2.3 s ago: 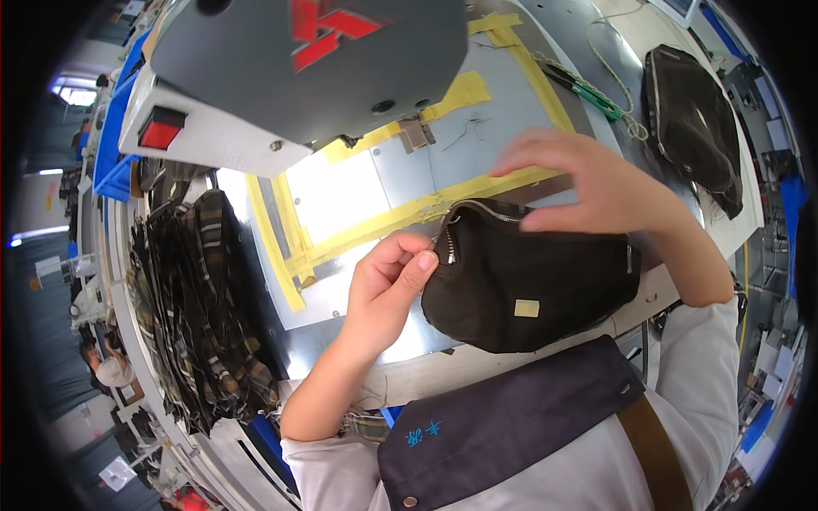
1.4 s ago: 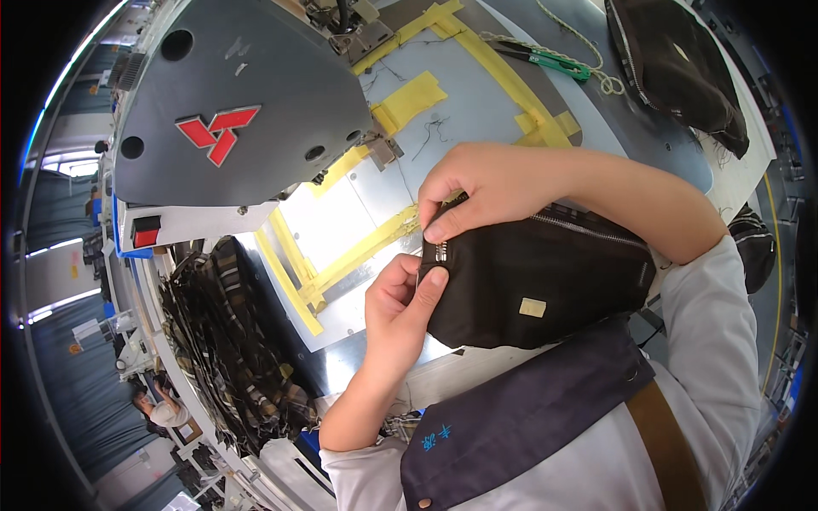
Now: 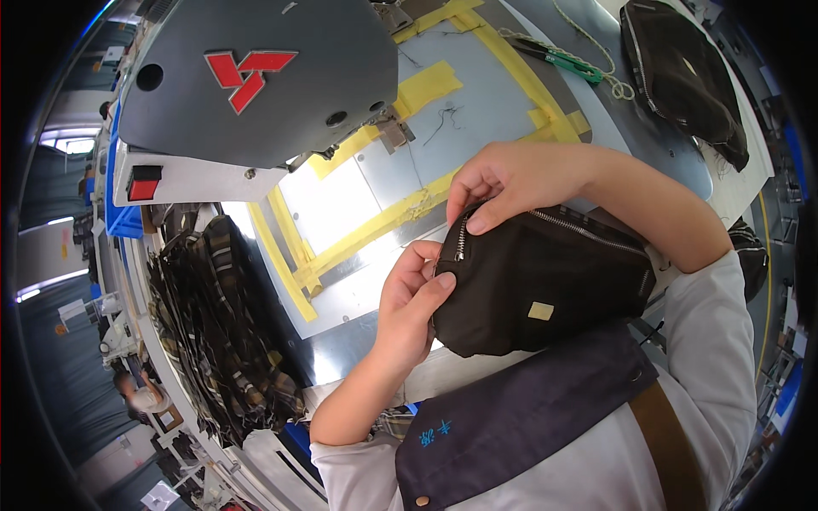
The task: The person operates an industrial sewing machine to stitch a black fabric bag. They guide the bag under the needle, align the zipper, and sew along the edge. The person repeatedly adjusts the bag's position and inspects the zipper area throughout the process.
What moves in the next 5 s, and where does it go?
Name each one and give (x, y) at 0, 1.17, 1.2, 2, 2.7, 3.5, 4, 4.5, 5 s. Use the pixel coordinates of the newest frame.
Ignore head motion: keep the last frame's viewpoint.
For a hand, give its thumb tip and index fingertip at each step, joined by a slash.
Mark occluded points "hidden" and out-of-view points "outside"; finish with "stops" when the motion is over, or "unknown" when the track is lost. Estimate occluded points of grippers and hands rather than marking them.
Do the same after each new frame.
black fabric zipper bag: (543, 277) (496, 270) (502, 259) (481, 268) (476, 253) stops
left hand: (448, 271)/(447, 255) (365, 278)/(369, 288) (371, 282)/(374, 294) (433, 183)/(426, 168) (415, 175)/(405, 160) (412, 181)/(410, 181) (404, 181)/(400, 180) (412, 183)/(407, 178) (422, 191)/(417, 184)
right hand: (473, 232)/(455, 227) (542, 215)/(526, 198) (539, 195)/(523, 176) (453, 183)/(448, 162) (410, 149)/(415, 158) (428, 175)/(419, 165) (432, 188)/(423, 174) (445, 171)/(436, 165) (441, 192)/(441, 181)

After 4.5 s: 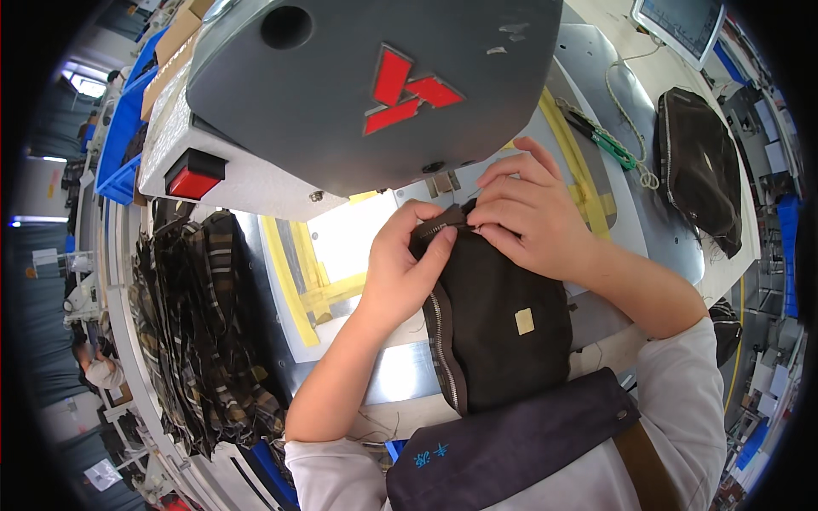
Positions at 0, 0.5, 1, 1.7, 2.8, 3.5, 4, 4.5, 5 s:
black fabric zipper bag: (498, 310) (498, 314) (505, 321) (497, 314) (503, 327) (491, 329) (486, 325) (490, 321) (490, 319)
left hand: (449, 232)/(443, 225) (455, 242)/(456, 235) (470, 254)/(478, 253) (452, 255)/(455, 249) (466, 278)/(477, 272) (462, 257)/(455, 245) (473, 244)/(456, 242) (460, 233)/(453, 231) (461, 236)/(453, 230)
right hand: (484, 227)/(480, 222) (481, 249)/(486, 240) (482, 226)/(486, 225) (484, 243)/(488, 233) (494, 262)/(497, 252) (488, 255)/(492, 249) (484, 238)/(484, 226) (485, 235)/(480, 226) (487, 226)/(492, 217)

